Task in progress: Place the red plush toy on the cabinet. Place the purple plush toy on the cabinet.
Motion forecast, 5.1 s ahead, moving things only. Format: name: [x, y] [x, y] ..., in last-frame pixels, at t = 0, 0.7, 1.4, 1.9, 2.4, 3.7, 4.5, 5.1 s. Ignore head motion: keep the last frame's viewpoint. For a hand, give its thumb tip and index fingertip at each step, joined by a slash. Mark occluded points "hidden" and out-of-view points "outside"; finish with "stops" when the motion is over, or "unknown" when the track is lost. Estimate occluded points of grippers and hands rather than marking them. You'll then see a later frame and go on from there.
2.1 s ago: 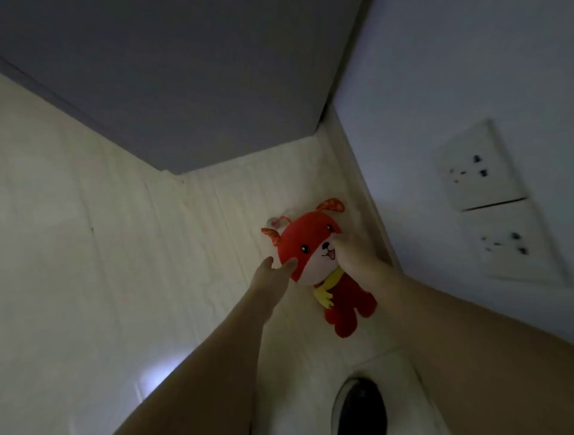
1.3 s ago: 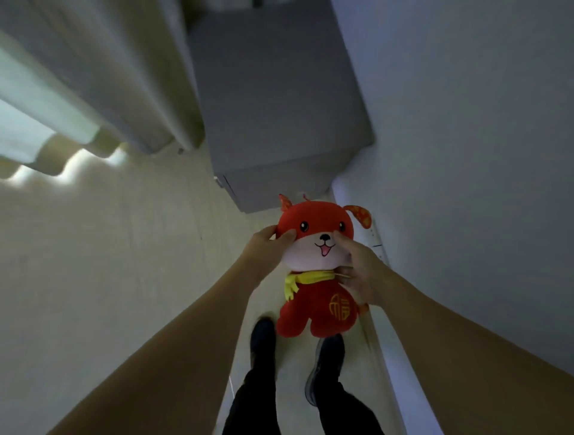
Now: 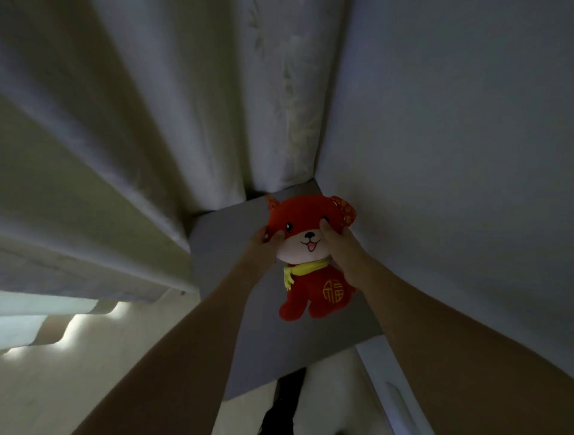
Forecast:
red plush dog toy: [310, 257] [304, 226] [301, 231] stops
left hand: [280, 230]/[272, 226] [276, 221]/[277, 223] outside outside unknown
right hand: [318, 214]/[326, 220] [304, 218]/[312, 213] outside/[209, 380] outside unknown

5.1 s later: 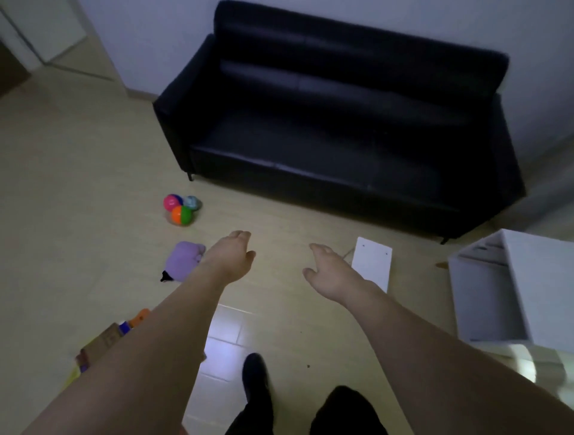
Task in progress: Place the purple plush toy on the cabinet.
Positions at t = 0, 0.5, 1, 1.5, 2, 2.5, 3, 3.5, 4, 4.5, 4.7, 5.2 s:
purple plush toy: [183, 261] [183, 261] [183, 261] [195, 255] [234, 197] [285, 185] outside outside hidden hidden hidden hidden
left hand: [253, 249]/[247, 229] [181, 193]/[174, 186] [175, 234]/[170, 233] [195, 244]/[187, 244] [238, 184]/[234, 184] [305, 159]/[297, 167] [465, 414]/[453, 402] outside unknown
right hand: [306, 266]/[311, 241] [224, 187]/[230, 175] [194, 230]/[200, 229] [204, 246]/[205, 247] [252, 189]/[249, 192] [313, 177]/[314, 203] outside outside unknown

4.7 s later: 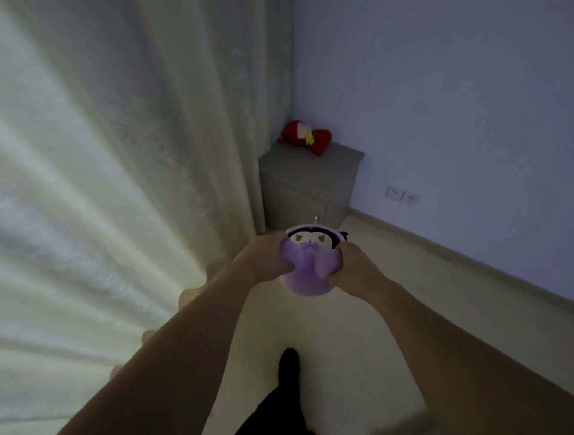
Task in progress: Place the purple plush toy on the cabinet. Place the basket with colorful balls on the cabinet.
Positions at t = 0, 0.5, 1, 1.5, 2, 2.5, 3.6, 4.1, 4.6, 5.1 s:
purple plush toy: [311, 260] [326, 147] [350, 114] [344, 124] [343, 125] [351, 112] hidden hidden hidden hidden
left hand: [290, 268]/[288, 244] [311, 157]/[309, 145] [335, 127]/[332, 118] [330, 140]/[329, 133] [325, 141]/[322, 136] [306, 138]/[298, 138] outside unknown
right hand: [328, 276]/[332, 261] [336, 164]/[339, 154] [356, 132]/[357, 125] [351, 141]/[351, 138] [346, 140]/[345, 138] [327, 136]/[318, 130] outside outside unknown

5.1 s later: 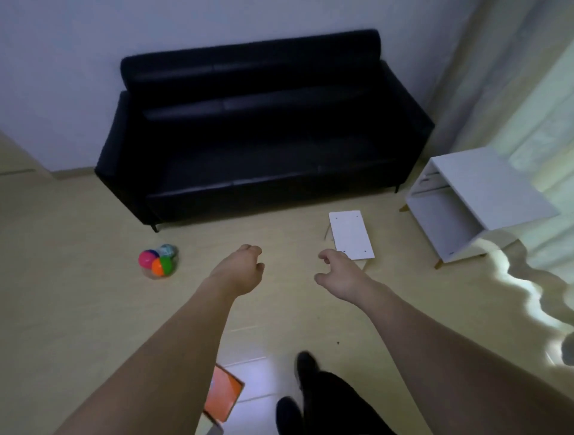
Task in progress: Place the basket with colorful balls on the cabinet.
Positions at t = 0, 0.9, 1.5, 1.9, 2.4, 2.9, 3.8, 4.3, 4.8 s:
clear basket with colorful balls: [158, 261] [158, 261] [158, 261] [158, 261] [158, 261] [158, 254] [170, 221] [312, 239] [458, 345]
left hand: [261, 262]/[258, 247] [186, 157]/[191, 152] [140, 150]/[149, 149] [103, 173]/[112, 169] [153, 236]/[155, 234] [162, 233]/[163, 239] [197, 184]/[203, 193] [346, 210]/[339, 222] [511, 325]/[480, 321]
right hand: [317, 274]/[319, 254] [213, 161]/[224, 157] [157, 163]/[174, 164] [117, 189]/[132, 196] [169, 249]/[176, 255] [172, 254]/[170, 260] [193, 236]/[182, 236] [333, 264]/[319, 256] [506, 409]/[484, 392]

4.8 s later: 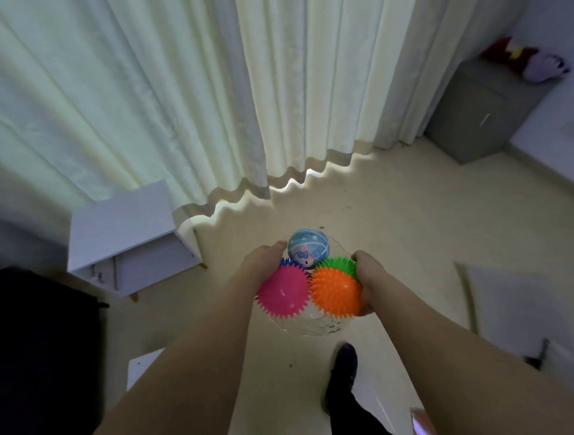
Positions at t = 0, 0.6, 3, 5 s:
clear basket with colorful balls: [309, 283] [413, 151] [521, 40] [563, 4]
left hand: [285, 243]/[281, 260] [406, 113]/[396, 132] [506, 38]/[508, 42] [505, 32]/[492, 34]
right hand: [349, 259]/[343, 272] [456, 134]/[451, 138] [541, 42]/[536, 40] [525, 23]/[518, 32]

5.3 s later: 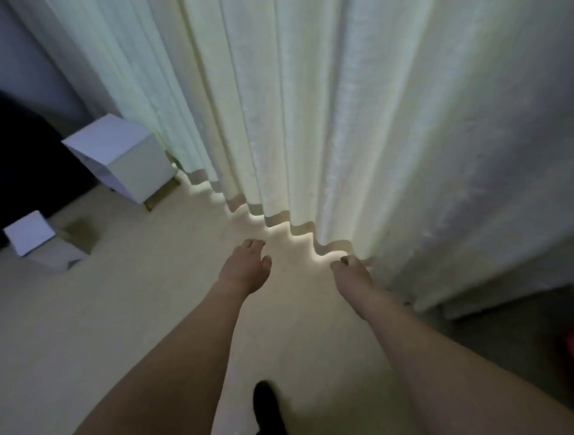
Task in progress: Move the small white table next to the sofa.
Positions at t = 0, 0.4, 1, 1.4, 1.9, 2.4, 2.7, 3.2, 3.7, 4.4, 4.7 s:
small white open-front table: [121, 159] [121, 159] [121, 159] [121, 159] [121, 159] [121, 159] [126, 154] [122, 158] [111, 164] [109, 169] [109, 170]
left hand: [267, 255]/[261, 241] [135, 219]/[132, 214] [51, 151]/[51, 152] outside [3, 104]/[5, 109] [62, 136]/[65, 142] [74, 146]/[80, 148] [65, 148]/[72, 153] [50, 154]/[58, 159] [54, 161]/[53, 164] [57, 159]/[44, 164]
right hand: [335, 262]/[334, 260] [187, 217]/[196, 212] [107, 142]/[110, 145] [48, 122]/[55, 128] [45, 108]/[57, 114] [80, 150]/[96, 140] [97, 158]/[101, 145] [90, 165]/[92, 149] [73, 174]/[78, 157] [77, 148]/[98, 139] [84, 143]/[108, 134]

